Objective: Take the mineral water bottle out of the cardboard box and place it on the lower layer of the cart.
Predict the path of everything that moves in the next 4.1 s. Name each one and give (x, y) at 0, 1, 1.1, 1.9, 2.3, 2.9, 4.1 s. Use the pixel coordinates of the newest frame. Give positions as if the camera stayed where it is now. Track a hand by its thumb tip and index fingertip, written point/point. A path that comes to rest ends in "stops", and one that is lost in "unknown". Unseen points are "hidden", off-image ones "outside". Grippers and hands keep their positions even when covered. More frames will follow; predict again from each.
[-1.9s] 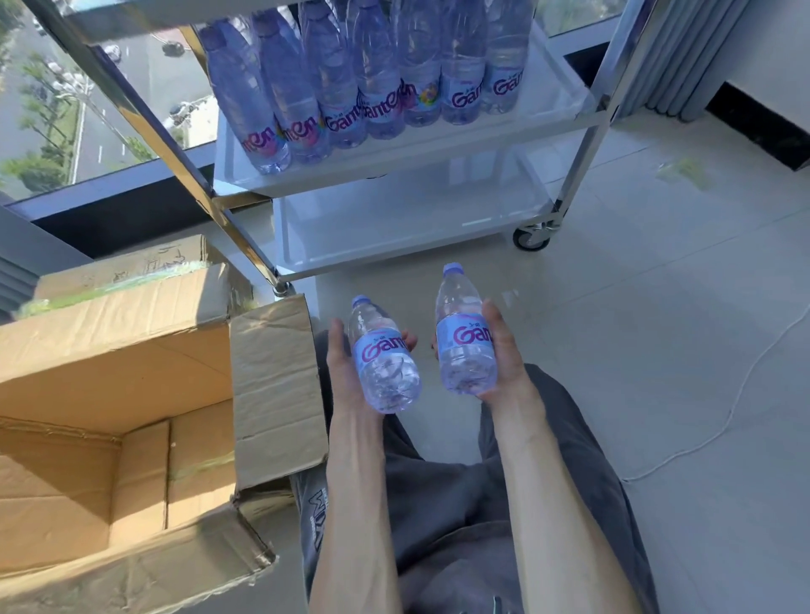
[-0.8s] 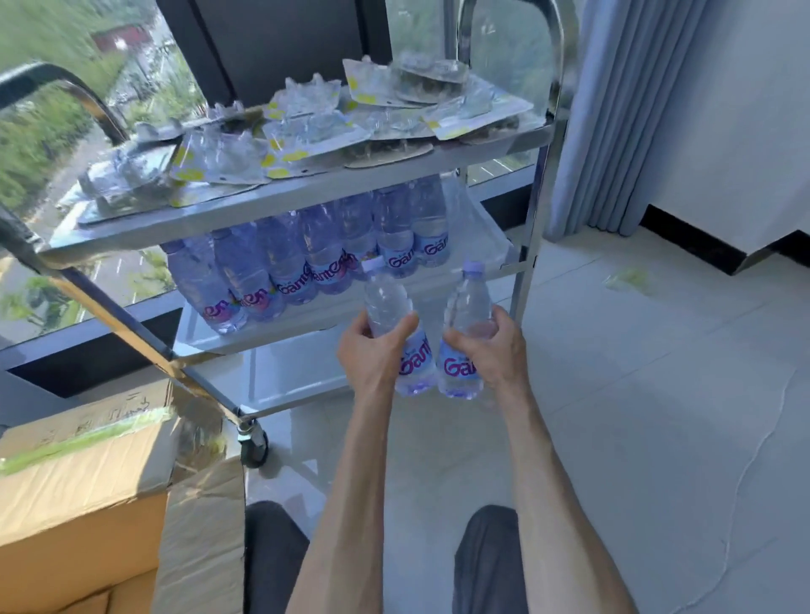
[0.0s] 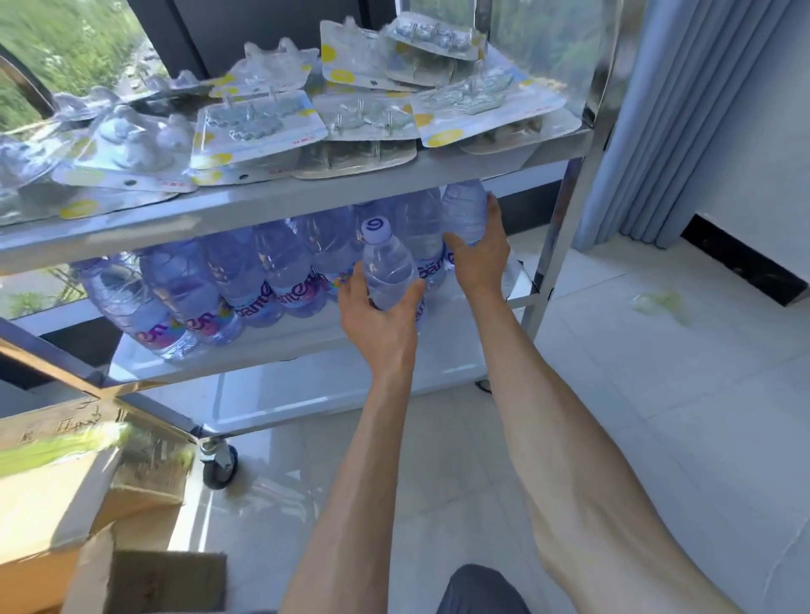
Ganten water bottle: (390, 270) (376, 254) stops
left hand: (420, 277)/(371, 255) (404, 319)/(343, 287) (402, 320)/(336, 282) (380, 278)/(329, 292) (353, 288)/(323, 282) (386, 312)/(345, 280) (361, 311)/(326, 284)
right hand: (444, 225)/(482, 197) (437, 273)/(477, 258) (437, 268)/(479, 254) (447, 255)/(491, 235) (450, 261)/(496, 239) (454, 265)/(498, 240) (447, 279)/(497, 258)

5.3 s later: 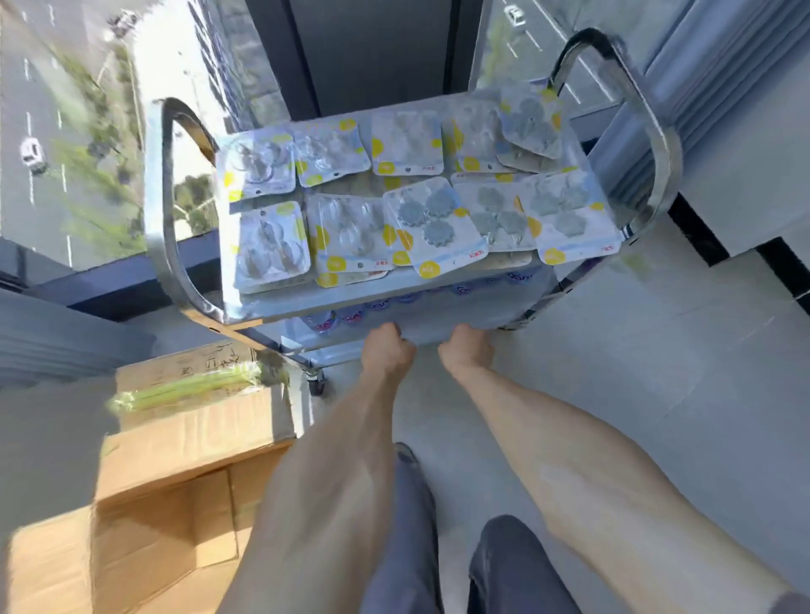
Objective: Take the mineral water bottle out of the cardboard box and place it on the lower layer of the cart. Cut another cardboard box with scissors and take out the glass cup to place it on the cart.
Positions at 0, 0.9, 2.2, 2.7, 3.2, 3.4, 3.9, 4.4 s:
left hand: (401, 343)/(397, 341) (260, 245)/(254, 256) outside outside outside outside outside outside
right hand: (450, 340)/(455, 333) (340, 251)/(346, 248) outside outside outside outside outside outside

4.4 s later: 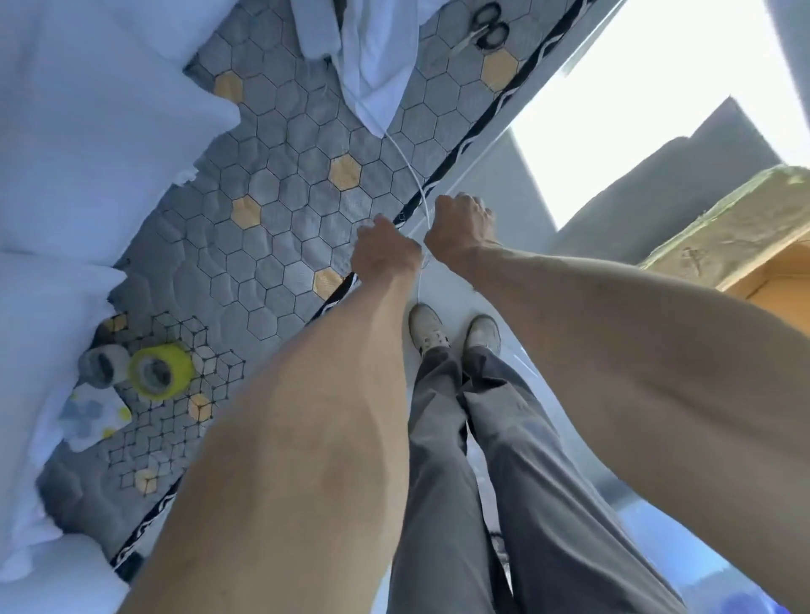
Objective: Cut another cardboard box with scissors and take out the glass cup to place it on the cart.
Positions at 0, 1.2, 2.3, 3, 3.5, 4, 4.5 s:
large cardboard detergent box: (753, 260) (753, 260) (753, 260) (753, 260) (753, 260) (749, 318) (721, 310)
black-handled scissors: (481, 30) (485, 26) (665, 122) outside (807, 305) (769, 276) (738, 259)
left hand: (396, 243)/(380, 230) (493, 70)/(485, 33) (663, 93)/(672, 106) outside outside outside (785, 232)/(769, 242)
right hand: (446, 228)/(440, 220) (552, 96)/(551, 75) (672, 153)/(734, 121) (794, 319)/(792, 315) (782, 327)/(780, 331) (776, 289)/(772, 284) (742, 267)/(742, 275)

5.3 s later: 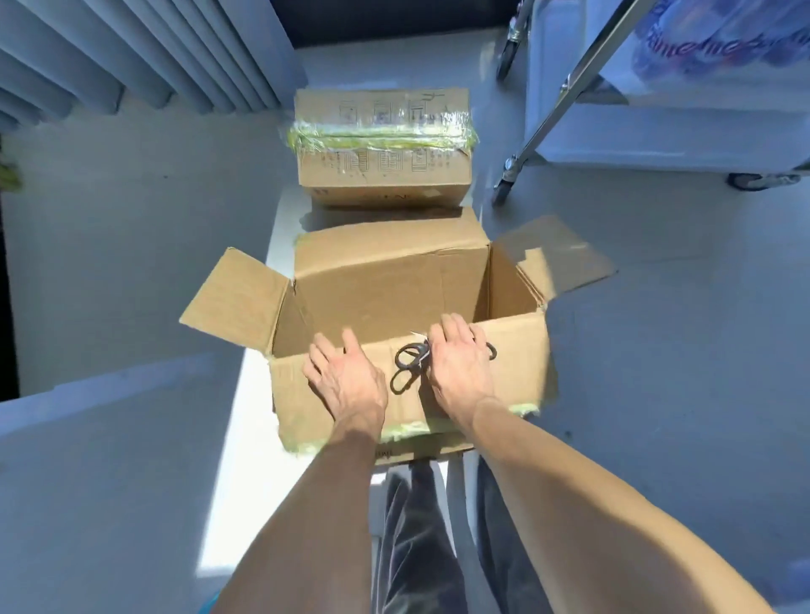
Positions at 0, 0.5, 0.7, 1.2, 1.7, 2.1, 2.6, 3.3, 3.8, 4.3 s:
large cardboard detergent box: (405, 323) (406, 335) (405, 334) (402, 331) (404, 327) (405, 323) (389, 228) (390, 245) (413, 302) (395, 352)
black-handled scissors: (420, 360) (469, 381) (473, 382) (474, 384) (471, 384) (491, 400) (431, 291) (441, 322) (483, 355) (426, 352)
left hand: (361, 372)/(349, 341) (376, 427)/(375, 432) (374, 427)/(369, 432) (359, 428)/(329, 427) (349, 391)/(318, 429) (355, 395)/(363, 417) (339, 298)/(299, 269) (356, 314)/(374, 263) (398, 372)/(400, 337) (330, 355)/(322, 326)
right hand: (443, 352)/(437, 343) (470, 394)/(477, 395) (472, 394)/(478, 401) (475, 396)/(485, 399) (475, 390)/(488, 401) (476, 408)/(474, 418) (434, 304)/(435, 293) (447, 336)/(450, 328) (479, 368)/(489, 373) (428, 369)/(435, 366)

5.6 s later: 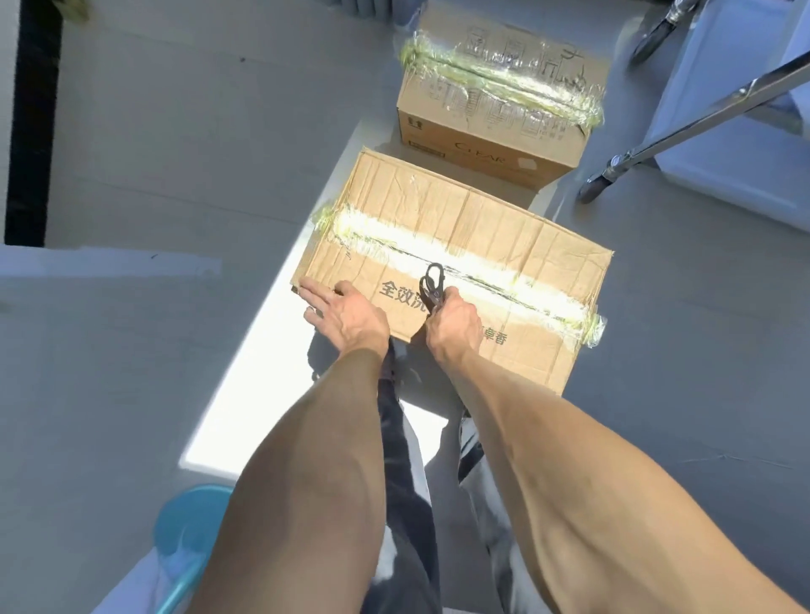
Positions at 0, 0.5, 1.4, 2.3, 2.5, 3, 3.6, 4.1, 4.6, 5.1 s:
large cardboard detergent box: (456, 268) (449, 275) (453, 293) (455, 283) (461, 280) (461, 284) (464, 279) (456, 288) (448, 309) (487, 281)
black-handled scissors: (434, 289) (359, 229) (342, 262) (432, 281) (442, 276) (485, 293) (509, 288) (497, 315) (529, 349) (554, 316)
left hand: (362, 315)/(338, 289) (339, 293)/(326, 246) (343, 305)/(311, 253) (394, 302)/(396, 283) (407, 305)/(414, 283) (430, 313)/(425, 272) (437, 311)/(442, 280) (453, 317)/(442, 294) (443, 320)/(418, 296) (472, 298)/(464, 285)
right hand: (454, 316)/(448, 305) (379, 248)/(378, 241) (357, 277)/(359, 264) (465, 297)/(455, 281) (473, 287)/(465, 278) (514, 311)/(507, 315) (520, 314)/(524, 305) (516, 339)/(519, 316) (565, 355)/(560, 344) (571, 341)/(581, 321)

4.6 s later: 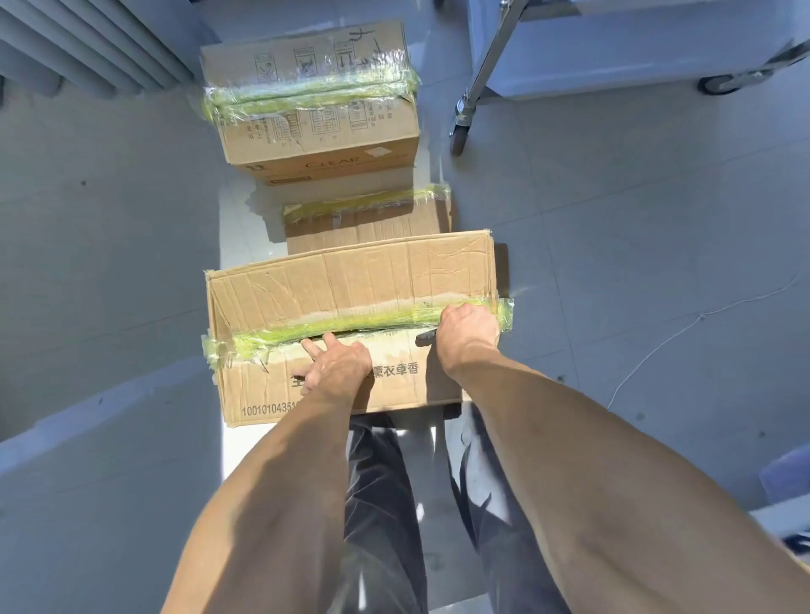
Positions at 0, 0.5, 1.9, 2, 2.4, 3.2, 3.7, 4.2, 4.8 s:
large cardboard detergent box: (357, 329) (367, 292) (357, 296) (358, 297) (358, 295) (357, 293) (354, 295) (354, 295) (359, 289)
black-handled scissors: (432, 337) (435, 296) (412, 282) (409, 259) (381, 274) (384, 292) (372, 300) (380, 300) (391, 297)
left hand: (349, 345)/(320, 334) (363, 313)/(353, 304) (381, 289)/(384, 285) (376, 301)/(378, 292) (362, 331)/(370, 318) (362, 341)/(356, 334) (337, 344)/(337, 337) (358, 329)/(367, 315) (304, 298)/(309, 260)
right hand: (462, 327)/(458, 317) (459, 313)/(462, 289) (439, 299)/(435, 296) (438, 304)/(432, 304) (423, 306)/(423, 288) (401, 315)/(408, 297) (398, 306)/(394, 289) (360, 315)/(384, 317) (402, 322)/(400, 319)

